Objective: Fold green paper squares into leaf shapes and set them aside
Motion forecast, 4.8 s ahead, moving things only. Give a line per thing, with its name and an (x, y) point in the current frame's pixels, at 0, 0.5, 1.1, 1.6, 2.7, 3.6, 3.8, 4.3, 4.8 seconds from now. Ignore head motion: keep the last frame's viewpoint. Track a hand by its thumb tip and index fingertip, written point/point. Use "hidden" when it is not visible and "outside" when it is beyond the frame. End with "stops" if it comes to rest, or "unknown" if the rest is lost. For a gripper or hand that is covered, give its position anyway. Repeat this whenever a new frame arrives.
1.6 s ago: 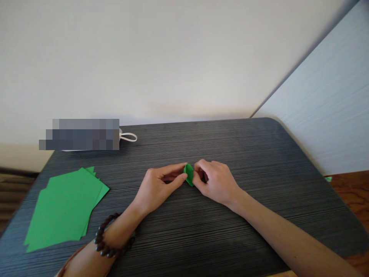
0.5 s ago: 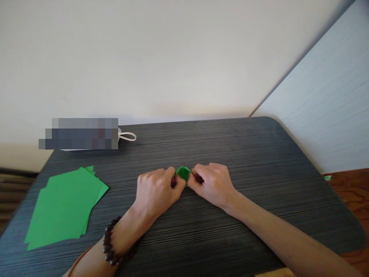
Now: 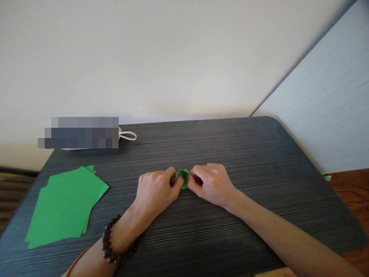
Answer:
folded green paper leaf: (183, 177) (182, 177) (184, 176) (184, 171) (184, 176) (186, 179) (186, 179) (185, 175) (182, 163)
left hand: (180, 174)/(171, 185) (180, 174)/(172, 184) (180, 174)/(172, 186) (181, 170)/(187, 171) (186, 176)/(187, 177) (187, 179)/(189, 178) (185, 176)/(189, 175) (181, 168)/(182, 166) (166, 157)/(168, 160)
right hand: (191, 175)/(196, 181) (189, 178)/(195, 183) (191, 173)/(185, 167) (194, 175)/(185, 171) (190, 176)/(190, 176) (192, 175)/(193, 180) (191, 175)/(190, 177) (191, 173)/(190, 174) (199, 165)/(198, 163)

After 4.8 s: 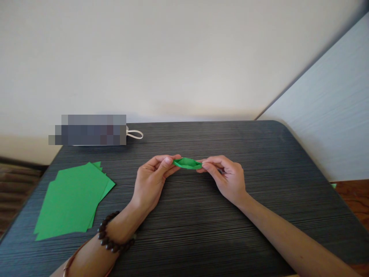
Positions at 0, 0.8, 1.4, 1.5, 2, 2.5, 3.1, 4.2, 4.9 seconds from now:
folded green paper leaf: (188, 164) (188, 166) (190, 172) (189, 173) (190, 172) (189, 179) (189, 173) (193, 173) (190, 179)
left hand: (172, 157)/(174, 160) (185, 173)/(185, 173) (187, 177)/(184, 175) (187, 176)/(182, 174) (184, 169)/(185, 168) (189, 181)/(193, 181) (176, 175)/(178, 177) (175, 164)/(179, 171) (184, 177)/(192, 180)
right hand: (205, 167)/(203, 165) (203, 170)/(199, 167) (196, 179)/(201, 176) (197, 176)/(200, 175) (197, 173)/(198, 166) (193, 183)/(191, 181) (203, 173)/(199, 172) (204, 173)/(201, 174) (197, 179)/(192, 178)

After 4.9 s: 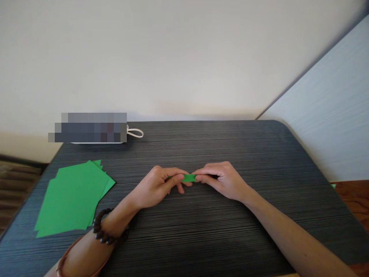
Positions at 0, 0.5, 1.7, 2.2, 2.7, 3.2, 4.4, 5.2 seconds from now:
folded green paper leaf: (190, 178) (191, 174) (191, 174) (190, 173) (190, 173) (190, 174) (188, 175) (208, 148)
left hand: (184, 176)/(192, 179) (180, 176)/(183, 176) (185, 173)/(186, 172) (184, 176)/(186, 174) (184, 176)/(188, 173) (185, 176)/(188, 172) (178, 174)/(178, 175) (185, 165)/(185, 161)
right hand: (197, 178)/(192, 177) (201, 177)/(198, 178) (196, 173)/(196, 172) (197, 175)/(192, 173) (197, 174)/(193, 172) (196, 174)/(191, 173) (198, 178)/(197, 176) (223, 147)/(219, 143)

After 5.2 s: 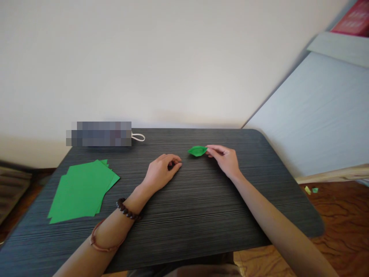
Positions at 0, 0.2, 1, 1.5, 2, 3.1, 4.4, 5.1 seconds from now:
folded green paper leaf: (198, 151) (223, 142) (249, 138) stops
green paper sheet: (79, 192) (79, 192) (79, 192) (79, 192) (79, 192) (79, 192) (81, 194) (159, 172)
left hand: (179, 164)/(179, 161) (180, 164)/(182, 163) (183, 169)/(187, 163) (184, 171)/(188, 163) (151, 179)/(153, 165) (114, 191)/(108, 183) (109, 198)/(105, 198) (153, 177)/(158, 171)
right hand: (210, 150)/(208, 147) (235, 141)/(234, 138) (260, 139)/(262, 136) (228, 159)/(232, 151) (182, 166)/(179, 160) (183, 167)/(180, 159) (183, 167)/(180, 159) (183, 173)/(179, 155)

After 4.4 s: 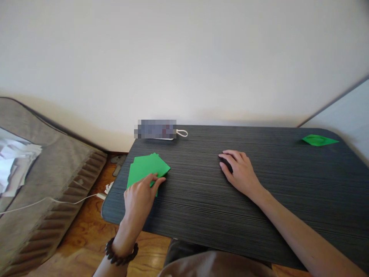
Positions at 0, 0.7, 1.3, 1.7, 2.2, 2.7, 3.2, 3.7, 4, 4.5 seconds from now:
green paper sheet: (144, 172) (205, 164) (232, 160) (230, 158) (230, 160) (229, 164) (227, 160) (226, 166) stops
left hand: (162, 180)/(159, 179) (199, 168)/(204, 164) (220, 160)/(217, 158) (218, 160)/(216, 158) (218, 159)/(218, 157) (219, 162)/(220, 160) (217, 159)/(217, 157) (219, 160)/(219, 159) stops
right hand: (223, 164)/(220, 156) (225, 170)/(221, 152) (237, 157)/(238, 156) (235, 163)/(231, 164) (237, 161)/(228, 153) (238, 166)/(226, 160) (243, 169)/(226, 159) (232, 169)/(224, 159) stops

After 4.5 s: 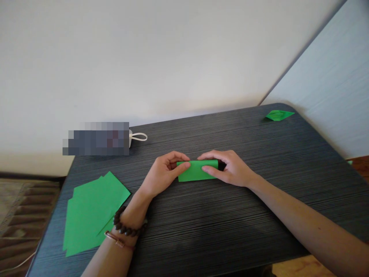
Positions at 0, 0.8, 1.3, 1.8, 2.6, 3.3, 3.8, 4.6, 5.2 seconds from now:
green paper sheet: (197, 171) (197, 171) (197, 171) (197, 171) (198, 171) (198, 171) (201, 175) (194, 175) (200, 180)
left hand: (191, 165)/(190, 162) (191, 166)/(190, 162) (191, 165)/(190, 162) (190, 165)/(190, 162) (191, 164)/(191, 162) (192, 165)/(191, 164) (196, 171)/(196, 169) (189, 164)/(186, 166) (195, 171)/(194, 173)
right hand: (205, 170)/(198, 162) (205, 172)/(199, 161) (206, 171)/(198, 161) (205, 172)/(199, 162) (205, 172)/(199, 161) (205, 172)/(197, 164) (202, 170)/(200, 170) (208, 168)/(208, 173) (204, 173)/(204, 177)

